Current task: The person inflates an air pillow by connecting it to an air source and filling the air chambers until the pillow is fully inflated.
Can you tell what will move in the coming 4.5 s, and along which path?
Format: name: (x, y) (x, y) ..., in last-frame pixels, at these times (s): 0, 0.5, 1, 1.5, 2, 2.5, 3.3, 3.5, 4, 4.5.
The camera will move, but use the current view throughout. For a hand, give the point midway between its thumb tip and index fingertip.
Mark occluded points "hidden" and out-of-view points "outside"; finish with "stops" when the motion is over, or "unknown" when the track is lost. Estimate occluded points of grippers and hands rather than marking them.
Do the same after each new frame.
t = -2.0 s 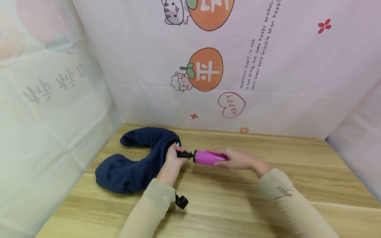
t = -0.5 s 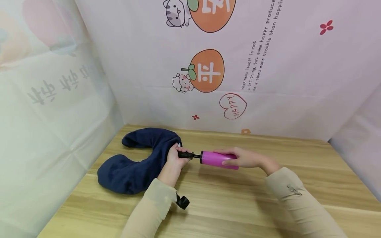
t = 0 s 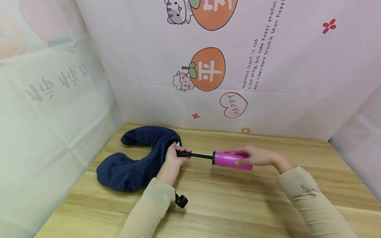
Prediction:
pink hand air pump: (224, 159) (204, 158) (218, 160) (222, 160) (210, 158) (223, 161) (208, 159) (214, 160) (228, 162) (220, 161)
right hand: (233, 158) (213, 156) (228, 159) (230, 159) (219, 157) (232, 160) (216, 158) (222, 159) (237, 160) (226, 160)

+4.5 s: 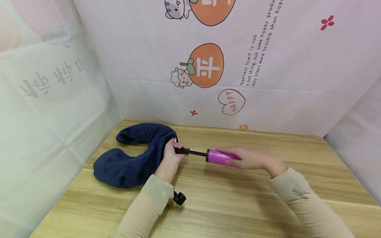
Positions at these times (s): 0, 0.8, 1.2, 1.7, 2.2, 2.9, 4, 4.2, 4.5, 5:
pink hand air pump: (218, 157) (212, 157) (220, 157) (205, 155) (221, 158) (206, 154) (203, 152) (206, 153) (218, 156) (208, 154)
right hand: (224, 156) (215, 158) (224, 157) (209, 155) (225, 157) (210, 154) (208, 152) (211, 152) (223, 154) (213, 152)

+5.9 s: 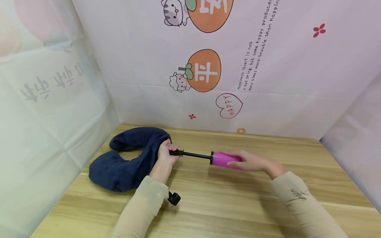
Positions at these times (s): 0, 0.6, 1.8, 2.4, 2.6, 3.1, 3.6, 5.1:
pink hand air pump: (223, 159) (208, 157) (207, 158) (213, 158) (200, 157) (214, 161) (200, 157) (217, 158)
right hand: (226, 158) (212, 156) (212, 156) (217, 158) (207, 156) (218, 159) (205, 157) (219, 158)

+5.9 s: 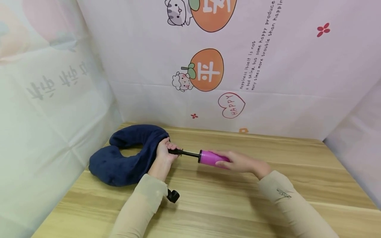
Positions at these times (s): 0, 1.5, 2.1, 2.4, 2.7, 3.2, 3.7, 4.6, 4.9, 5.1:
pink hand air pump: (211, 158) (206, 156) (215, 159) (219, 159) (200, 157) (218, 161) (207, 158) (214, 158) (205, 156) (213, 158)
left hand: (172, 142) (173, 142) (173, 143) (174, 143) (178, 143) (176, 143) (178, 143) stops
right hand: (215, 157) (210, 154) (219, 158) (222, 158) (207, 156) (223, 159) (212, 156) (218, 157) (210, 156) (217, 157)

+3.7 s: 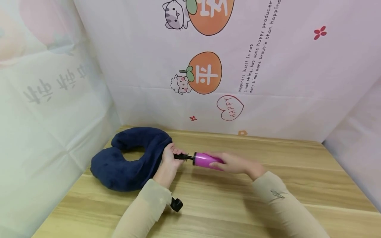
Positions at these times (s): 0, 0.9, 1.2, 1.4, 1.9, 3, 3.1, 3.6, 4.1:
pink hand air pump: (205, 161) (213, 161) (204, 159) (212, 161) (221, 159) (220, 160) (213, 160) (207, 160) (223, 162)
right hand: (211, 159) (216, 160) (209, 159) (215, 160) (224, 159) (224, 160) (217, 159) (211, 159) (226, 161)

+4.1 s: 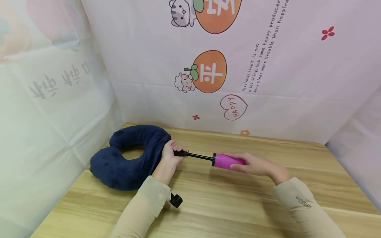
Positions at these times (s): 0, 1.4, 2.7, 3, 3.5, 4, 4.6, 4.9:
pink hand air pump: (225, 161) (223, 160) (204, 157) (216, 161) (207, 160) (214, 161) (211, 159) (207, 159)
right hand: (228, 160) (228, 159) (212, 157) (221, 160) (213, 159) (219, 160) (216, 158) (213, 158)

